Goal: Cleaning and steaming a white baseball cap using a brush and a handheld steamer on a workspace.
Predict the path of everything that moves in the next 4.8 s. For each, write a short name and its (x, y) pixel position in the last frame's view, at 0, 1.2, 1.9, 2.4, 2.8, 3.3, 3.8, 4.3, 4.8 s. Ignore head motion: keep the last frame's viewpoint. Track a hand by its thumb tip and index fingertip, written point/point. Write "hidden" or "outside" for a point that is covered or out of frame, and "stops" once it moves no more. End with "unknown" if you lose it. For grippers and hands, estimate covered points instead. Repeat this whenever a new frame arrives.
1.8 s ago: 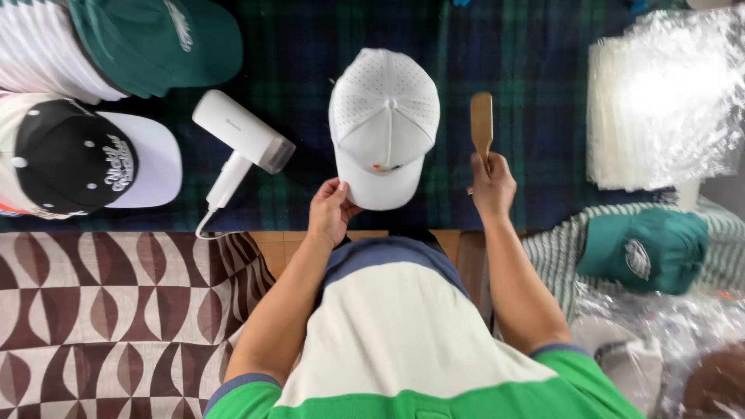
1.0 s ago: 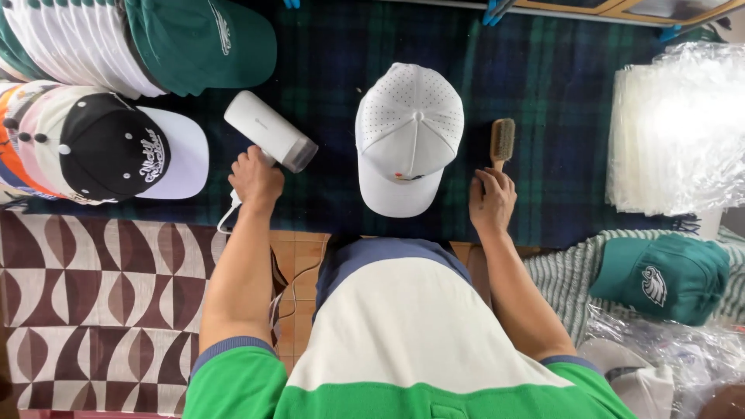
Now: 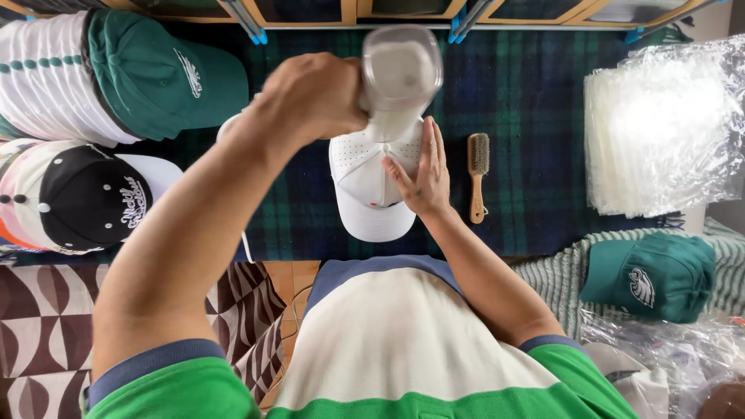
white handheld steamer: (397, 84) (437, 85) (431, 83) (406, 58) (301, 58) (352, 32) (293, 73) (355, 80) (387, 82)
left hand: (355, 120)/(352, 95) (394, 101)/(390, 93) (388, 110)/(385, 92) (367, 104)/(364, 87) (290, 94)/(293, 94) (335, 59)/(325, 64) (287, 124)/(273, 129) (345, 133)/(311, 110) (340, 115)/(339, 97)
right hand: (387, 161)/(428, 118) (388, 160)/(429, 122) (389, 159)/(431, 123) (389, 161)/(433, 124) (391, 161)/(432, 123) (385, 147)/(419, 108) (393, 147)/(418, 110) (412, 141)/(421, 114) (424, 143)/(422, 121)

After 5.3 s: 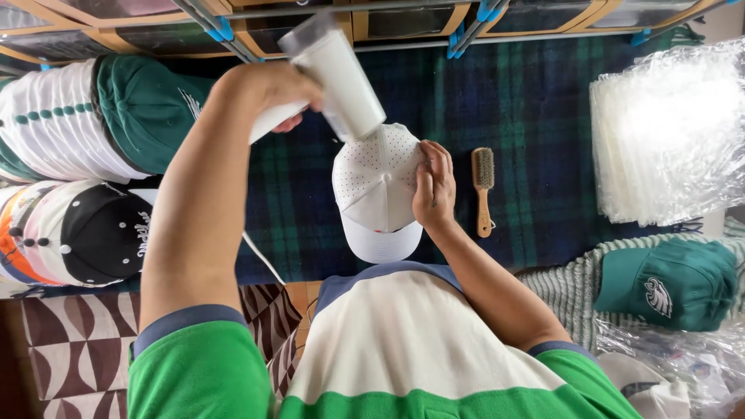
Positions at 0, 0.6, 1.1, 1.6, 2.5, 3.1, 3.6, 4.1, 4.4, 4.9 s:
white handheld steamer: (332, 81) (294, 125) (366, 104) (332, 150) (289, 202) (278, 204) (335, 152) (280, 189) (285, 182) (281, 166)
left hand: (315, 108)/(306, 112) (292, 153)/(284, 159) (334, 145)/(330, 136) (330, 194)/(306, 178) (302, 220)/(300, 218) (294, 216)/(295, 232) (325, 202)/(302, 175) (289, 213)/(286, 207) (296, 204)/(295, 202) (285, 191)/(281, 174)
right hand: (425, 166)/(421, 145) (428, 168)/(424, 145) (417, 152)/(415, 131) (412, 145)/(407, 124) stops

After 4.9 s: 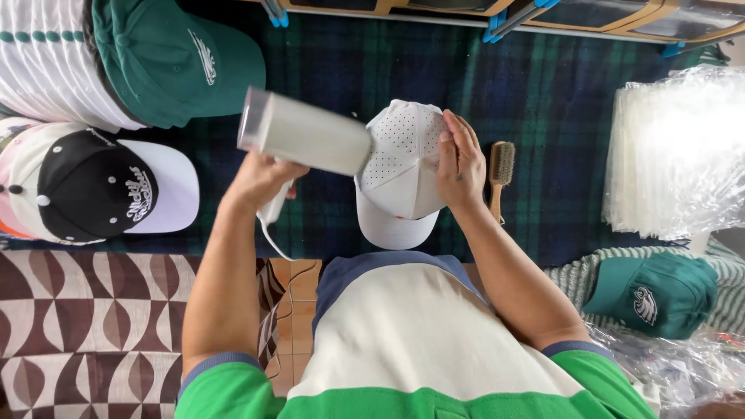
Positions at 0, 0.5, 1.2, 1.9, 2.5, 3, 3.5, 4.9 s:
white handheld steamer: (304, 136) (379, 67) (453, 193) (472, 92) (457, 100) (486, 61) (508, 114) (519, 162)
left hand: (307, 165)/(302, 145) (350, 103)/(339, 116) (454, 270)/(436, 210) (395, 106)/(407, 101) (385, 99)/(399, 95) (401, 155)/(387, 123) (391, 156)/(377, 124) (415, 109)/(407, 96)
right hand: (449, 136)/(447, 113) (450, 137)/(446, 114) (406, 261)/(440, 217) (490, 134)/(491, 102) (474, 156)/(489, 129) (510, 82)/(506, 84) (510, 153)/(524, 154) (525, 207)/(545, 200)

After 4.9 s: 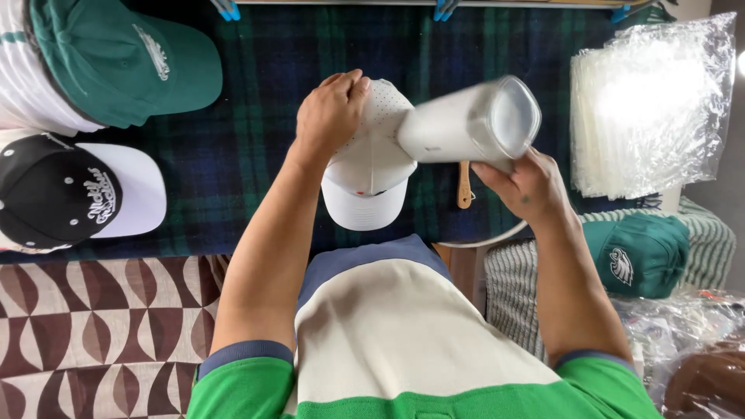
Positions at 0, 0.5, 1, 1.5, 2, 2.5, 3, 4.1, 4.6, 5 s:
white handheld steamer: (470, 126) (459, 125) (468, 155) (473, 114) (465, 145) (470, 151) (430, 46) (478, 127) (447, 72) (485, 135)
left hand: (364, 82)/(357, 72) (364, 81)/(358, 70) (364, 77)/(357, 72) (362, 78)/(356, 71) (362, 79)/(355, 73) (362, 72)/(357, 71) (347, 65)/(328, 56) (343, 129)/(322, 98) (342, 84)/(354, 80) (336, 80)/(354, 82)
right hand: (481, 169)/(500, 161) (467, 169)/(489, 167) (471, 178)/(465, 182) (481, 137)/(471, 134) (467, 179)/(466, 199) (476, 170)/(466, 184) (442, 87)/(450, 66) (484, 155)/(483, 144) (464, 85)/(466, 101) (494, 164)/(489, 158)

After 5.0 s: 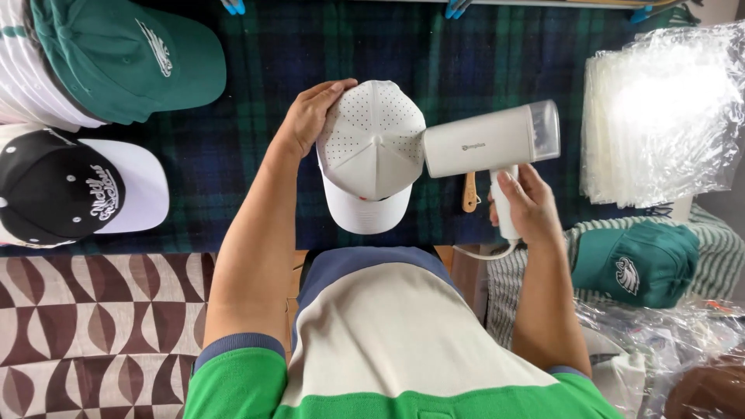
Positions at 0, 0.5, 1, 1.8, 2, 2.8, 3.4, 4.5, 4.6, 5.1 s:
white handheld steamer: (491, 143) (432, 39) (487, 90) (341, 76) (415, 64) (324, 28) (256, 140) (328, 205) (312, 229) (314, 239)
left hand: (339, 83)/(358, 85) (337, 84)/(357, 87) (374, 135)/(377, 122) (321, 124)/(325, 109) (373, 112)/(363, 81) (305, 48)/(281, 55) (273, 167)/(266, 176) (337, 237)/(307, 201) (341, 239)/(311, 205) (344, 238)/(315, 209)
right hand: (500, 174)/(495, 166) (454, 42)/(463, 57) (465, 137)/(477, 130) (388, 162)/(388, 144) (389, 159)/(388, 141) (390, 162)/(387, 145) (387, 137)/(388, 116) (379, 110)/(374, 85) stops

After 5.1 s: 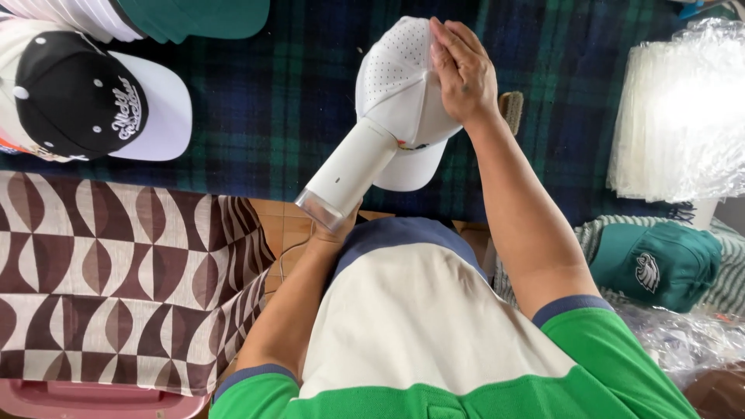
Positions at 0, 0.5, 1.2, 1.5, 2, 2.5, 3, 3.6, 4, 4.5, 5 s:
white handheld steamer: (347, 175) (368, 150) (337, 166) (309, 124) (299, 66) (307, 144) (399, 95) (327, 185) (485, 147) (478, 173) (470, 179)
left hand: (379, 175)/(351, 145) (365, 189)/(339, 161) (358, 186)/(318, 172) (332, 148)/(332, 149) (310, 96)/(308, 106) (323, 170)/(321, 175) (390, 141)/(356, 118) (380, 197)/(360, 149) (455, 211)/(459, 159) (428, 29)/(430, 18) (427, 27)/(424, 22)
right hand: (438, 46)/(433, 23) (435, 45)/(431, 21) (437, 46)/(432, 21) (440, 44)/(436, 20) (434, 49)/(431, 25) (434, 47)/(430, 22) (436, 48)/(431, 22) (463, 87)/(458, 77) (443, 200)/(444, 194) (467, 204)/(466, 198) (459, 216)/(471, 218)

